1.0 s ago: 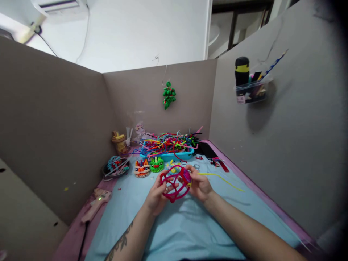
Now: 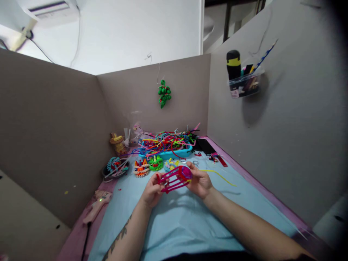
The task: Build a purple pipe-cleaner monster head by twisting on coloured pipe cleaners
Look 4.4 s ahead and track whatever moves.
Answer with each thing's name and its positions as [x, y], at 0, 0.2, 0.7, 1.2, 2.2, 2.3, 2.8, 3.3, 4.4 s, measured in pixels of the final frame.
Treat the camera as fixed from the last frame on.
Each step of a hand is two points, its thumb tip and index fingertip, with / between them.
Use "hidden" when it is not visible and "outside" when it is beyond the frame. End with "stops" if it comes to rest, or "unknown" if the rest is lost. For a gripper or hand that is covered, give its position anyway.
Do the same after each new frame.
purple pipe-cleaner monster head: [176, 179] [174, 178] [170, 186] [176, 183] [175, 184] [175, 184] [172, 185] [173, 194] [178, 196]
left hand: [164, 189]/[160, 181] [164, 187]/[159, 180] [163, 186]/[158, 179] [164, 193]/[159, 185] [162, 193]/[154, 190] [162, 192]/[153, 190] [157, 188]/[157, 180] [166, 184]/[168, 185] [168, 187]/[168, 195]
right hand: [189, 171]/[189, 164] [188, 171]/[187, 166] [183, 184]/[177, 173] [191, 178]/[187, 168] [192, 179]/[187, 170] [191, 180]/[187, 170] [186, 181]/[183, 173] [188, 188]/[183, 179] [190, 189]/[183, 182]

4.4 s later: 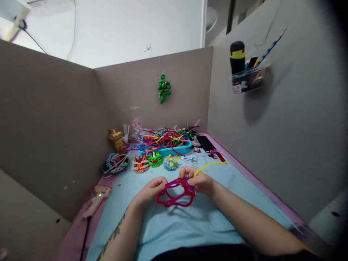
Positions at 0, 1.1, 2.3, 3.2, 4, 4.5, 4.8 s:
purple pipe-cleaner monster head: [176, 192] [172, 176] [170, 174] [171, 175] stops
yellow pipe cleaner: [208, 165] [209, 175] [205, 160] [204, 167] [199, 159] [190, 154] [179, 164]
left hand: [167, 183]/[167, 191] [168, 175]/[165, 169] [173, 177]/[166, 166] [175, 180]/[166, 168] [173, 179]/[167, 170] [175, 181]/[167, 171] [175, 182]/[168, 171]
right hand: [189, 185]/[182, 178] [178, 176]/[176, 172] [176, 169]/[176, 174] [177, 172]/[178, 177] [175, 172]/[180, 174] [177, 170]/[179, 177] [176, 171]/[177, 174]

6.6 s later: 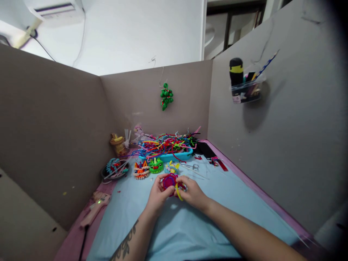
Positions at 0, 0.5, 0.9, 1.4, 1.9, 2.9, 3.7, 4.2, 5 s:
yellow pipe cleaner: [178, 191] [187, 190] [190, 186] [194, 182] [201, 185] [201, 179] [199, 180] [193, 176] [180, 180]
right hand: [178, 192]/[175, 186] [177, 188]/[183, 190] [183, 179]/[181, 192] [184, 189]/[179, 185] [178, 187]/[182, 189] [181, 179]/[181, 183] [178, 179]/[178, 184] [178, 179]/[178, 185] [179, 179]/[180, 181]

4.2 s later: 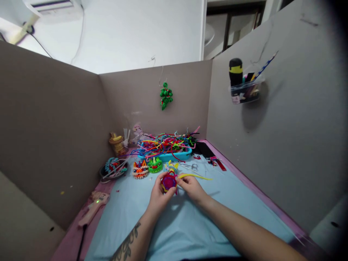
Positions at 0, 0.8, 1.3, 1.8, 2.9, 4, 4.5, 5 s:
yellow pipe cleaner: [192, 175] [180, 179] [178, 175] [177, 178] [177, 190] [183, 188] [189, 185] [195, 179]
right hand: [177, 178]/[177, 184] [178, 178]/[180, 180] [176, 183]/[175, 183] [176, 182]/[176, 187] [178, 188]/[176, 189] [175, 188]/[179, 190] [178, 190]/[177, 187] [177, 184]/[178, 185]

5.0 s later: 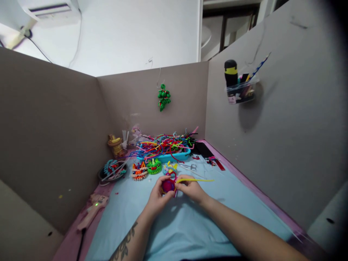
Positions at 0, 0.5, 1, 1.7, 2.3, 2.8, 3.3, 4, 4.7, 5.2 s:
purple pipe-cleaner monster head: [169, 186] [171, 189] [171, 178] [169, 181] stops
yellow pipe cleaner: [193, 181] [189, 175] [194, 175] [187, 173] [177, 182] [175, 183] [177, 189] [175, 190] [178, 188] [194, 190]
left hand: [173, 192]/[170, 178] [176, 196]/[173, 179] [171, 185]/[163, 171] [175, 187]/[163, 171] stops

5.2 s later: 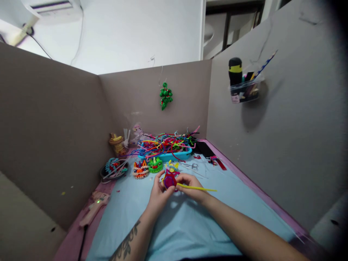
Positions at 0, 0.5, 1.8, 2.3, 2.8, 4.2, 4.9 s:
purple pipe-cleaner monster head: [170, 180] [172, 181] [173, 185] [176, 174] [170, 179] stops
yellow pipe cleaner: [196, 188] [191, 174] [181, 170] [191, 163] [189, 171] [177, 171] [177, 184]
left hand: [174, 185]/[165, 172] [176, 188]/[168, 173] [176, 191]/[169, 174] [165, 179]/[158, 169] [172, 182]/[162, 170] [175, 186]/[165, 170] [174, 186]/[165, 171]
right hand: [175, 186]/[176, 185] [177, 181]/[176, 186] [178, 179]/[179, 188] [184, 170]/[184, 176] [179, 177]/[180, 178] [179, 178]/[178, 179] [182, 182]/[178, 183]

